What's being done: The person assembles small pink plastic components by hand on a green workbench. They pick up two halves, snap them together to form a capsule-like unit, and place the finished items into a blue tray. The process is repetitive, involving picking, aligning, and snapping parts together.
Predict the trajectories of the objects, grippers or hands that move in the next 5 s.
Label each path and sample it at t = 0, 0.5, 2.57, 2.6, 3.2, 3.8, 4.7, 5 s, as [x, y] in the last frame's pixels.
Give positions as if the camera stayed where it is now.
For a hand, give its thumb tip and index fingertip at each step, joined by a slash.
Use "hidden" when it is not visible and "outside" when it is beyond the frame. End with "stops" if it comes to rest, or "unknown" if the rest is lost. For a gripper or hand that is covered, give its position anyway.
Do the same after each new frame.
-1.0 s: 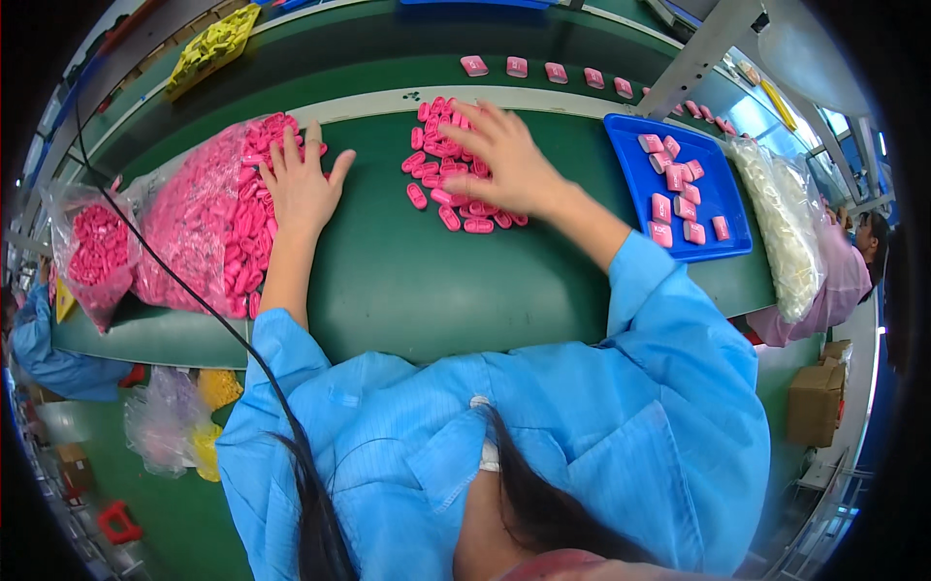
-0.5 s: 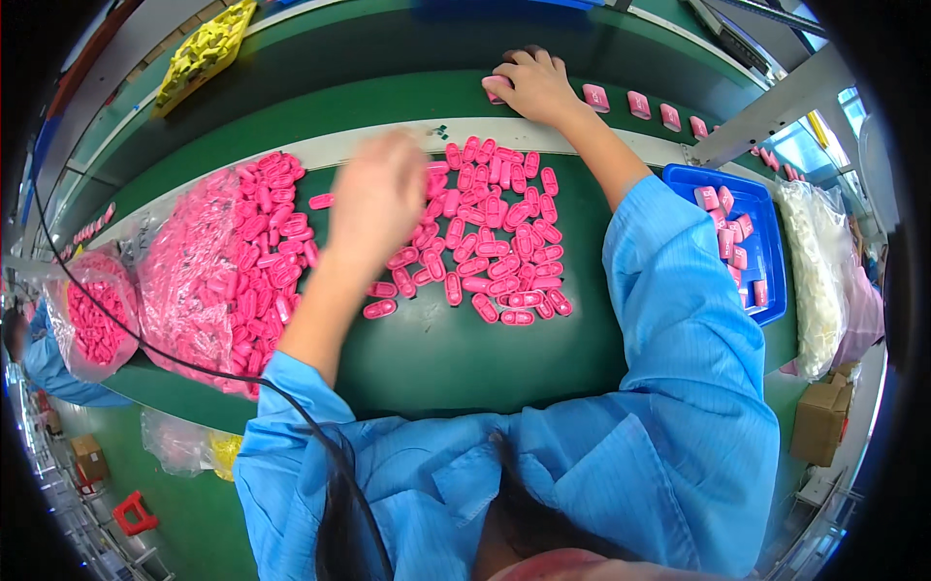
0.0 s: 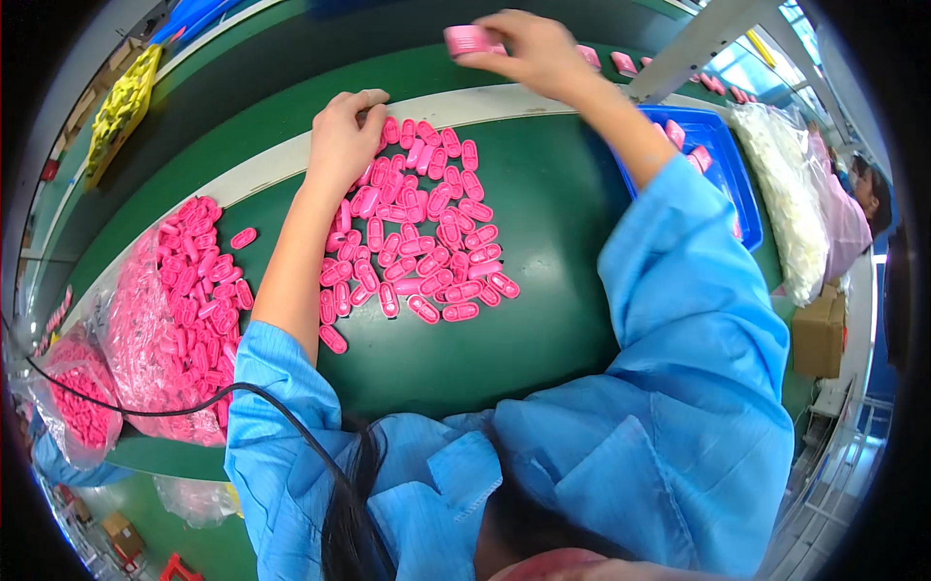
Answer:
pink KDC plastic shell: [471, 41] [484, 57] [411, 80] [412, 79] [412, 79] [399, 68] [353, 75] [353, 75]
small pink oval cap: hidden hidden hidden hidden hidden [388, 141] [383, 89] hidden
left hand: [380, 107]/[384, 97] [395, 102]/[396, 93] [387, 88]/[388, 75] [387, 88]/[387, 75] [394, 95]/[384, 73] [384, 142]/[379, 123] [386, 98]/[382, 81] [388, 101]/[379, 79]
right hand: [468, 60]/[482, 29] [530, 52]/[531, 40] [415, 85]/[409, 70] [415, 85]/[408, 70] [421, 88]/[417, 67] [415, 45]/[423, 40] [407, 93]/[403, 77] [411, 94]/[406, 74]

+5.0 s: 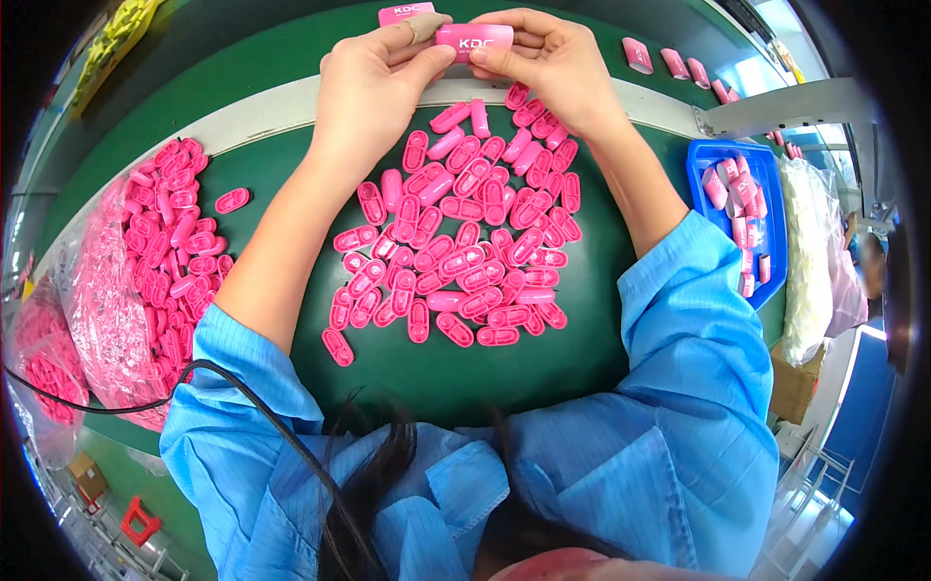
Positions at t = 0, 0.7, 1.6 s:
pink KDC plastic shell: [476, 41] [470, 22] [437, 17]
left hand: [446, 56]/[435, 26] [450, 99]/[429, 53] [458, 62]/[472, 52]
right hand: [477, 54]/[473, 28] [475, 27]/[483, 7] [535, 56]/[528, 57]

